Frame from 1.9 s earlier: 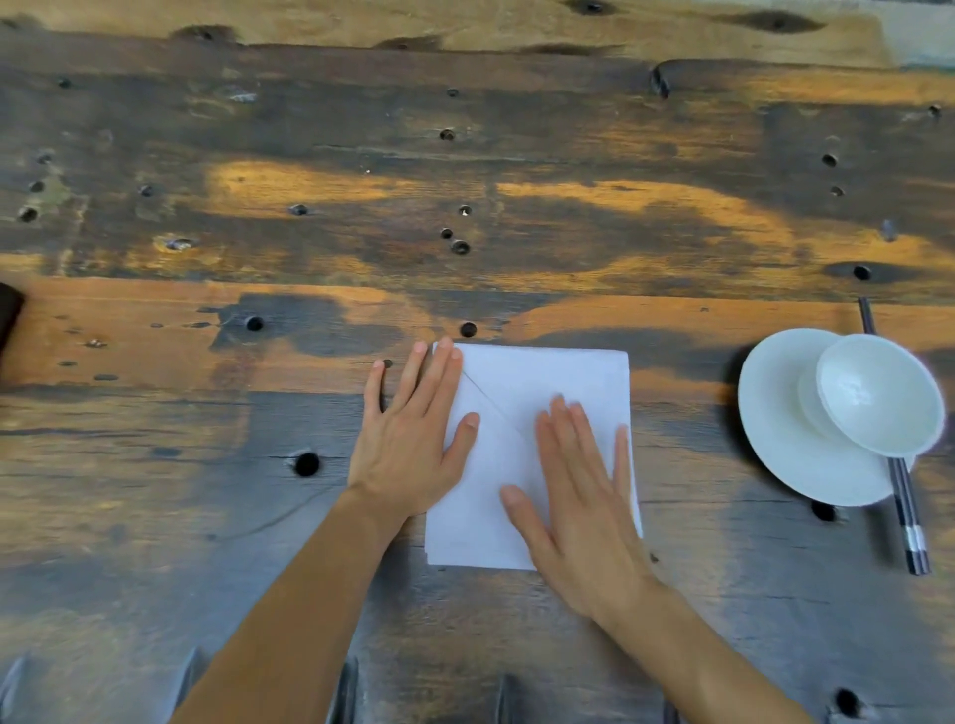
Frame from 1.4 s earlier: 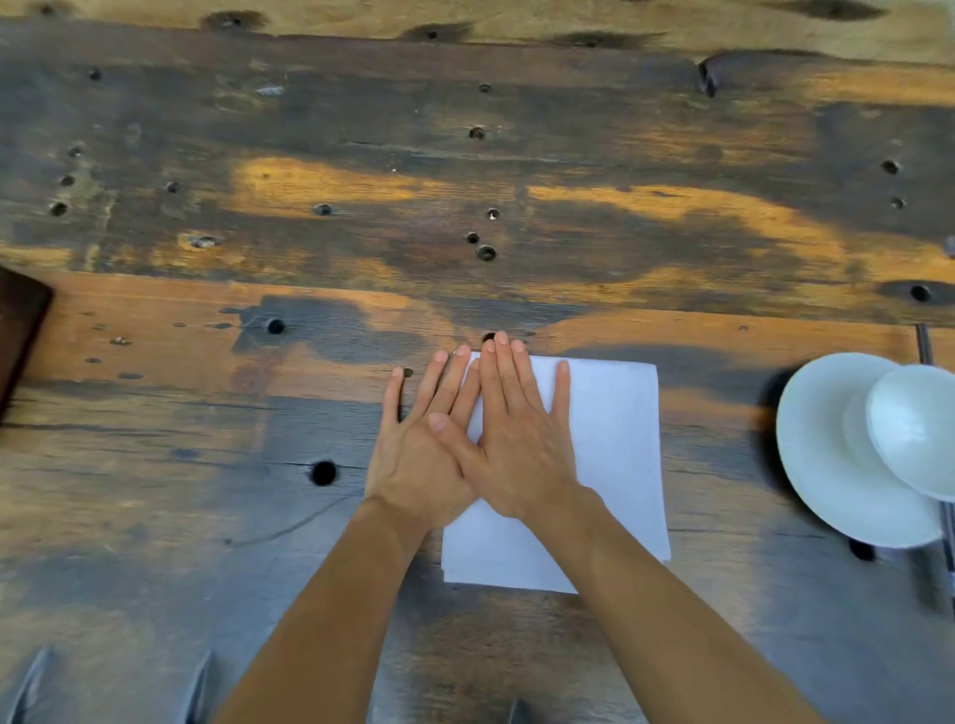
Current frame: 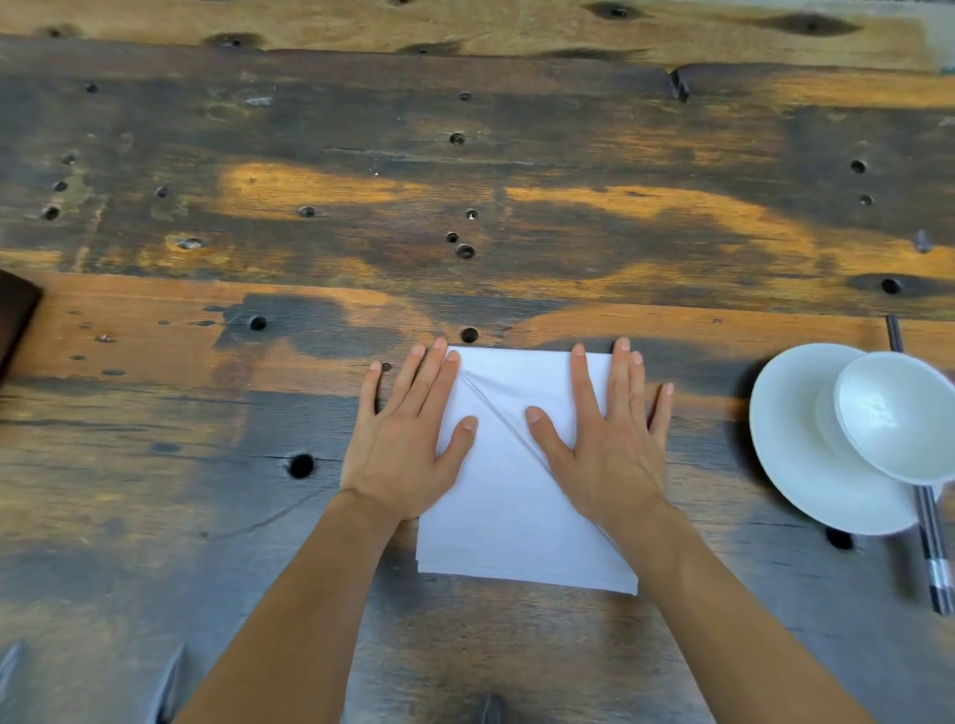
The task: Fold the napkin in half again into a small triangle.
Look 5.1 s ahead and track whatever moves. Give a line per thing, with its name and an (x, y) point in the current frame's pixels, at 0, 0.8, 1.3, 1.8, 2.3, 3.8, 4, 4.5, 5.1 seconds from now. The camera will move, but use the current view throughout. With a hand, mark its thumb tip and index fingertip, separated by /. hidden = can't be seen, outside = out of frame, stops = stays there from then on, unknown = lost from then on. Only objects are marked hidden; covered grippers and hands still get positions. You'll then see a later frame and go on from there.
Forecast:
white cloth napkin: (531, 466) (528, 463) (529, 457) (532, 428) (529, 419) (526, 423) (527, 423) (517, 423) (527, 426)
left hand: (464, 416)/(447, 351) (469, 415)/(448, 351) (469, 415)/(441, 351) (456, 422)/(417, 367) (440, 464)/(413, 388) (410, 437)/(394, 382) (410, 436)/(395, 382) (442, 437)/(442, 379) (470, 448)/(487, 403)
right hand: (539, 408)/(582, 349) (540, 394)/(585, 340) (552, 517)/(610, 454) (631, 480)/(638, 421) (363, 421)/(411, 363) (497, 454)/(563, 404) (545, 460)/(607, 411) (511, 420)/(545, 365) (564, 447)/(590, 390)

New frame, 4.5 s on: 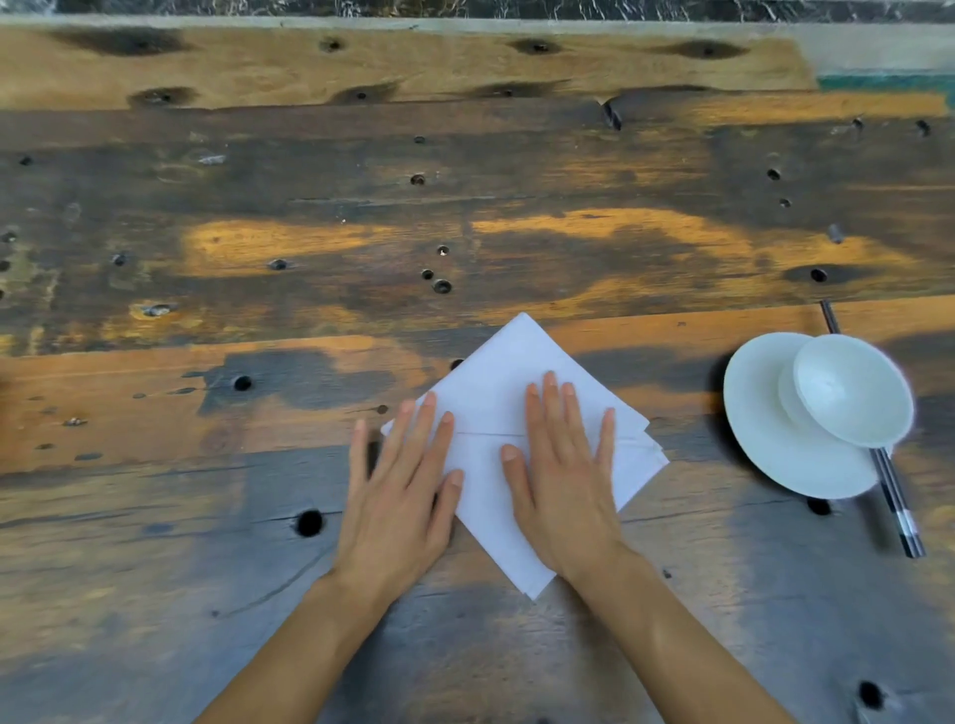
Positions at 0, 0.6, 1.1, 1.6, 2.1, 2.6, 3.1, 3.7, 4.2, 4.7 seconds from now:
white cloth napkin: (519, 445) (527, 446) (526, 448) (511, 428) (516, 421) (512, 407) (508, 407) (515, 406) (519, 411) (504, 408)
left hand: (450, 470)/(441, 413) (479, 476)/(488, 430) (488, 548)/(494, 543) (491, 471)/(489, 461) (472, 409)/(455, 423) (463, 391)/(444, 407) (451, 389)/(409, 413) (476, 431)/(493, 380) (453, 429)/(475, 383) (423, 435)/(443, 385)
right hand: (514, 443)/(537, 386) (567, 461)/(581, 403) (532, 611)/(534, 550) (559, 491)/(561, 484) (559, 408)/(596, 437) (556, 384)/(594, 417) (548, 380)/(597, 410) (551, 381)/(595, 392) (451, 395)/(472, 332) (541, 391)/(555, 336)

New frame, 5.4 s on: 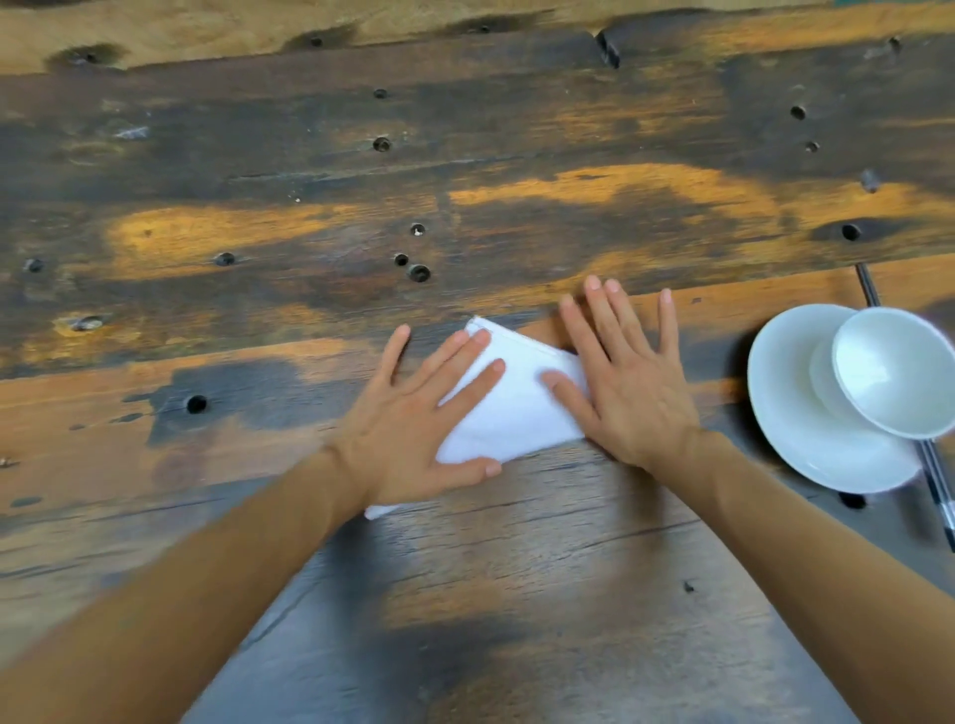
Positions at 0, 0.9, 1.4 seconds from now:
white cloth napkin: (504, 403) (471, 385) (472, 379)
left hand: (494, 459)/(491, 360) (480, 539)/(421, 364) (483, 532)/(413, 363)
right hand: (555, 368)/(573, 299) (540, 418)/(530, 337) (468, 567)/(429, 464)

